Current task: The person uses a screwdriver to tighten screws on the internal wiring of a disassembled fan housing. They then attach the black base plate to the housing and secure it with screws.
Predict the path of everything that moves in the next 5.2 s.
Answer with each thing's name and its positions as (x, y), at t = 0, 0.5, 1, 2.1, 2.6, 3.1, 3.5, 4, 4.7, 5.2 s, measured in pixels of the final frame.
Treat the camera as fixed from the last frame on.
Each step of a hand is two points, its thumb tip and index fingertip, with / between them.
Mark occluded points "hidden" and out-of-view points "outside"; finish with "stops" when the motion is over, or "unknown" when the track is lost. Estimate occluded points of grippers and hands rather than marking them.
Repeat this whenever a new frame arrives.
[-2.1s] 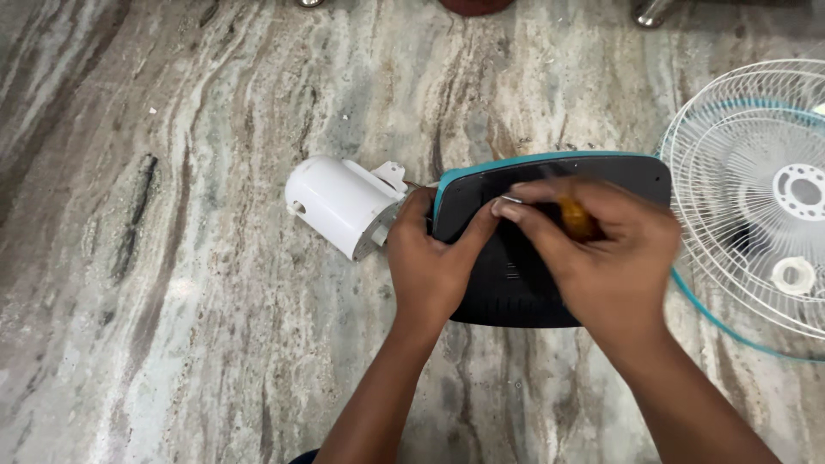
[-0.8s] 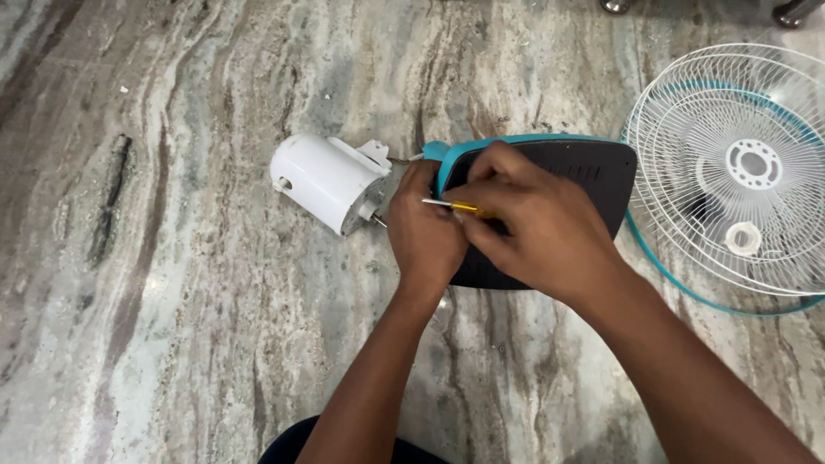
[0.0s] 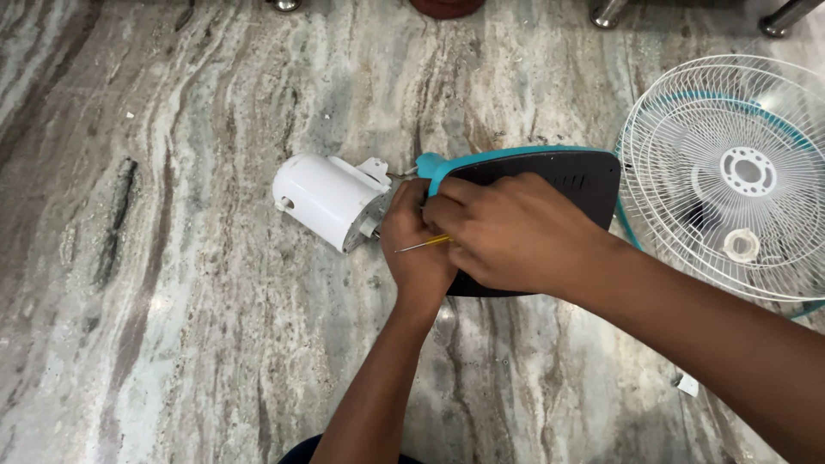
teal fan housing with black base plate: (526, 217) (525, 223) (512, 210) (503, 205) (504, 199) (503, 200) (505, 205) (520, 203) (525, 202) (518, 205)
yellow-handled screwdriver: (441, 240) (537, 304) (461, 314) (541, 305) (556, 288) (541, 294) (547, 291) (592, 265) (598, 276) (530, 212)
small silver screw: hidden hidden hidden hidden hidden hidden hidden hidden (547, 273) (468, 198)
left hand: (452, 203)/(439, 198) (496, 193)/(454, 191) (492, 194)/(447, 201) (489, 203)/(443, 201) (484, 202)/(440, 201) (484, 202)/(442, 201) (483, 200)/(443, 202) (478, 191)/(446, 198) (469, 185)/(449, 199) (463, 193)/(438, 205)
right hand: (456, 249)/(451, 224) (538, 259)/(521, 292) (492, 288)/(468, 289) (533, 294)/(508, 286) (548, 300)/(530, 286) (525, 302)/(528, 290) (531, 306)/(528, 291) (572, 268)/(561, 268) (556, 281)/(557, 266) (479, 210)/(482, 190)

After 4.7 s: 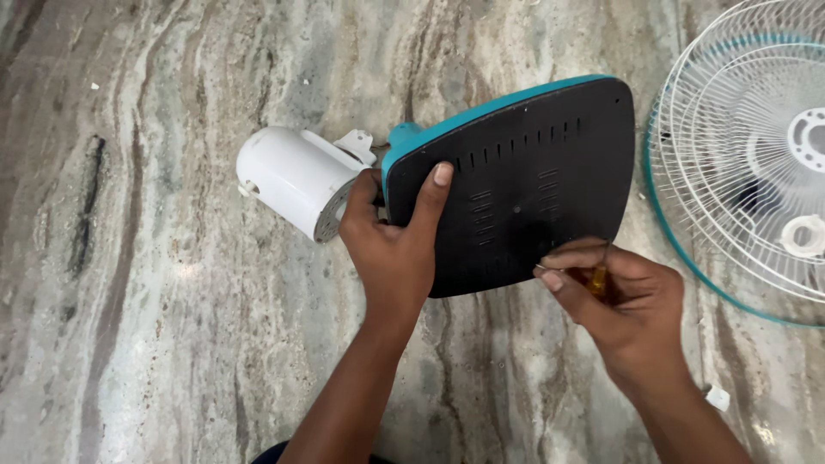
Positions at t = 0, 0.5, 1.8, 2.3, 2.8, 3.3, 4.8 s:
teal fan housing with black base plate: (511, 188) (505, 190) (507, 199) (504, 201) (507, 206) stops
yellow-handled screwdriver: (598, 275) (507, 207) (471, 195) (480, 199) (502, 217) (527, 261) (503, 233)
small silver screw: (540, 267) (437, 187) (437, 184) (446, 187) (455, 190) (455, 190) (461, 197)
left hand: (440, 170)/(422, 183) (439, 177)/(413, 189) (459, 189)/(422, 187) (466, 190)/(425, 191) (475, 197)/(427, 190) (482, 191)/(428, 191) (488, 198)/(433, 191)
right hand: (549, 278)/(550, 261) (446, 204)/(449, 179) (439, 196)/(445, 169) (448, 193)/(457, 180) (472, 227)/(517, 182) (514, 263)/(515, 243) (505, 243)/(510, 238)

